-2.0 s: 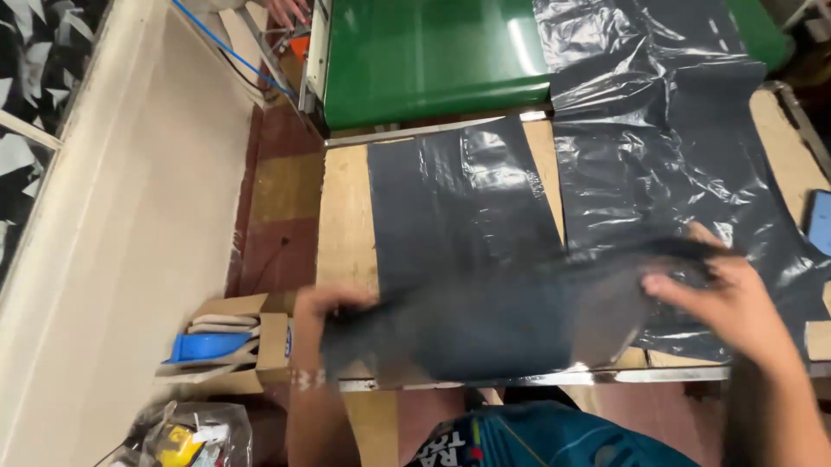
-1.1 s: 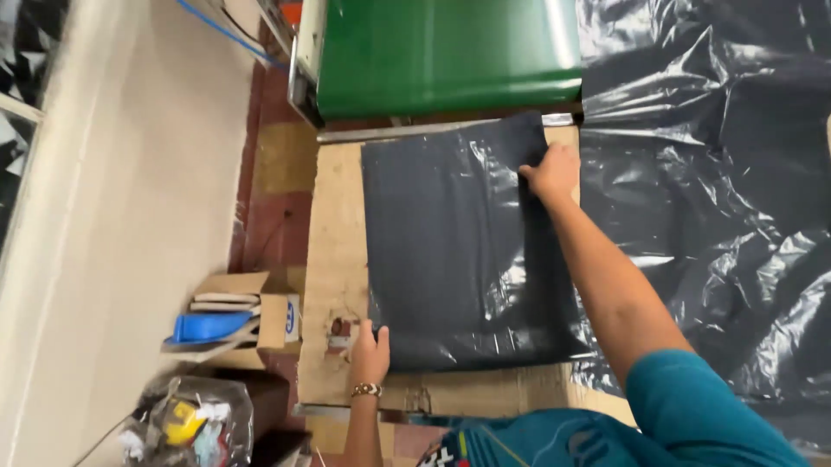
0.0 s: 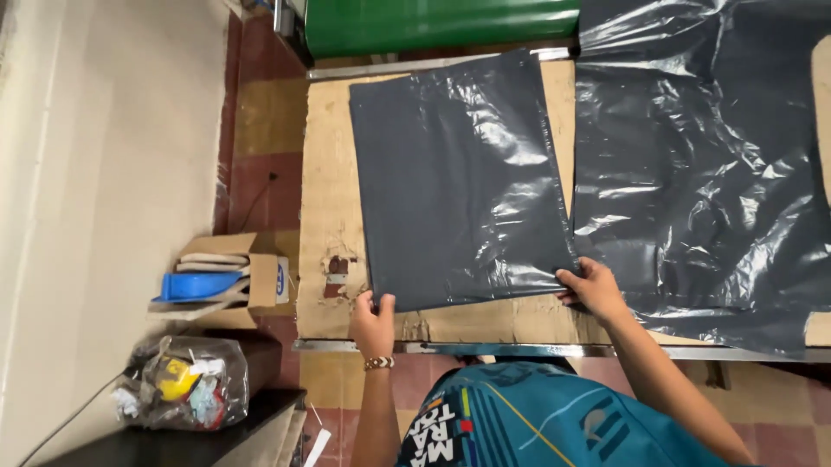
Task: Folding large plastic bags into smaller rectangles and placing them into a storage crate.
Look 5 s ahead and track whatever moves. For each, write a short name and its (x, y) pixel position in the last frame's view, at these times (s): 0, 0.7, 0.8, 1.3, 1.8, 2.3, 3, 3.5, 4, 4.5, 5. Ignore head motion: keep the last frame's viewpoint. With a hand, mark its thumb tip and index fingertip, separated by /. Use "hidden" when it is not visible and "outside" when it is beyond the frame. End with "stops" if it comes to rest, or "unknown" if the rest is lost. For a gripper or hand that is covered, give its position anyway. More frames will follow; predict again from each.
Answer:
black plastic bag: (461, 184) (463, 191) (461, 194) (474, 233) (468, 246) (467, 249) (449, 264) (398, 261) stops
black plastic bag: (701, 149) (701, 149) (701, 149) (701, 149) (701, 149) (701, 149) (701, 149) (695, 138) (718, 133) (725, 128) (718, 100)
left hand: (391, 300)/(372, 296) (475, 246)/(459, 206) (484, 246)/(473, 205) (363, 163)/(408, 179) (376, 219)/(356, 209) (421, 349)/(412, 347) (400, 257)/(390, 250) (597, 231)/(580, 203) (626, 248)/(611, 217) (700, 199)/(678, 160) (711, 228)/(695, 183)
right hand: (556, 277)/(562, 273) (537, 169)/(559, 153) (524, 133)/(549, 112) (541, 192)/(544, 187) (566, 292)/(553, 270) (449, 347)/(439, 311) (556, 309)/(546, 306) (774, 178)/outside (796, 187)/outside (794, 101)/outside (802, 6)/outside

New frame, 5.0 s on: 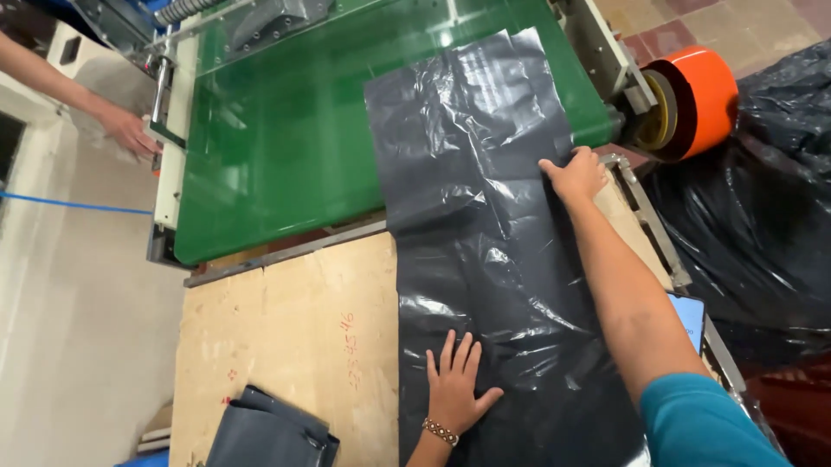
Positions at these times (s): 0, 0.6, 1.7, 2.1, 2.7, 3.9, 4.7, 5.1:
black plastic bag: (493, 253) (497, 261) (503, 342) (461, 434) (467, 376) (453, 343) (461, 350) (446, 335)
left hand: (502, 389)/(480, 344) (471, 410)/(442, 372) (441, 437)/(426, 428) outside (300, 390)/(312, 360) (462, 361)/(443, 321) (378, 237)/(374, 230) (352, 200)/(360, 195)
right hand: (542, 160)/(576, 152) (558, 227)/(585, 210) (591, 428)/(643, 432) outside (715, 437)/(649, 401) (496, 272)/(531, 244) (393, 378)/(374, 341) (396, 386)/(376, 346)

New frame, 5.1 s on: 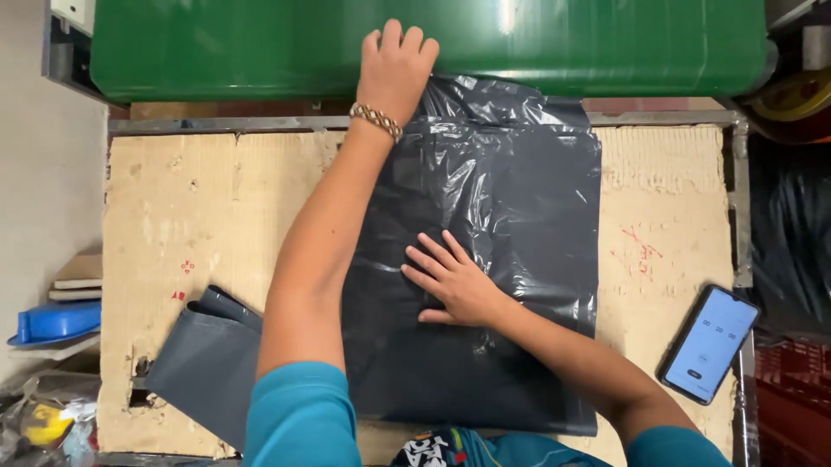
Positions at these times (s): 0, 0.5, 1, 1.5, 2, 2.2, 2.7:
black plastic bag: (474, 266) (472, 264) (481, 288) (461, 396) (474, 395) (477, 382) (501, 404)
left hand: (407, 64)/(424, 60) (499, 309)/(497, 254) (397, 237)/(451, 247) (335, 380)/(322, 343) (342, 375)/(347, 375) (350, 427)/(357, 426) outside
right hand: (418, 318)/(404, 269) (556, 205)/(600, 188) (578, 282)/(600, 258) (581, 446)/(583, 403) (606, 426)/(606, 412) (590, 449)/(580, 438) outside/(448, 458)

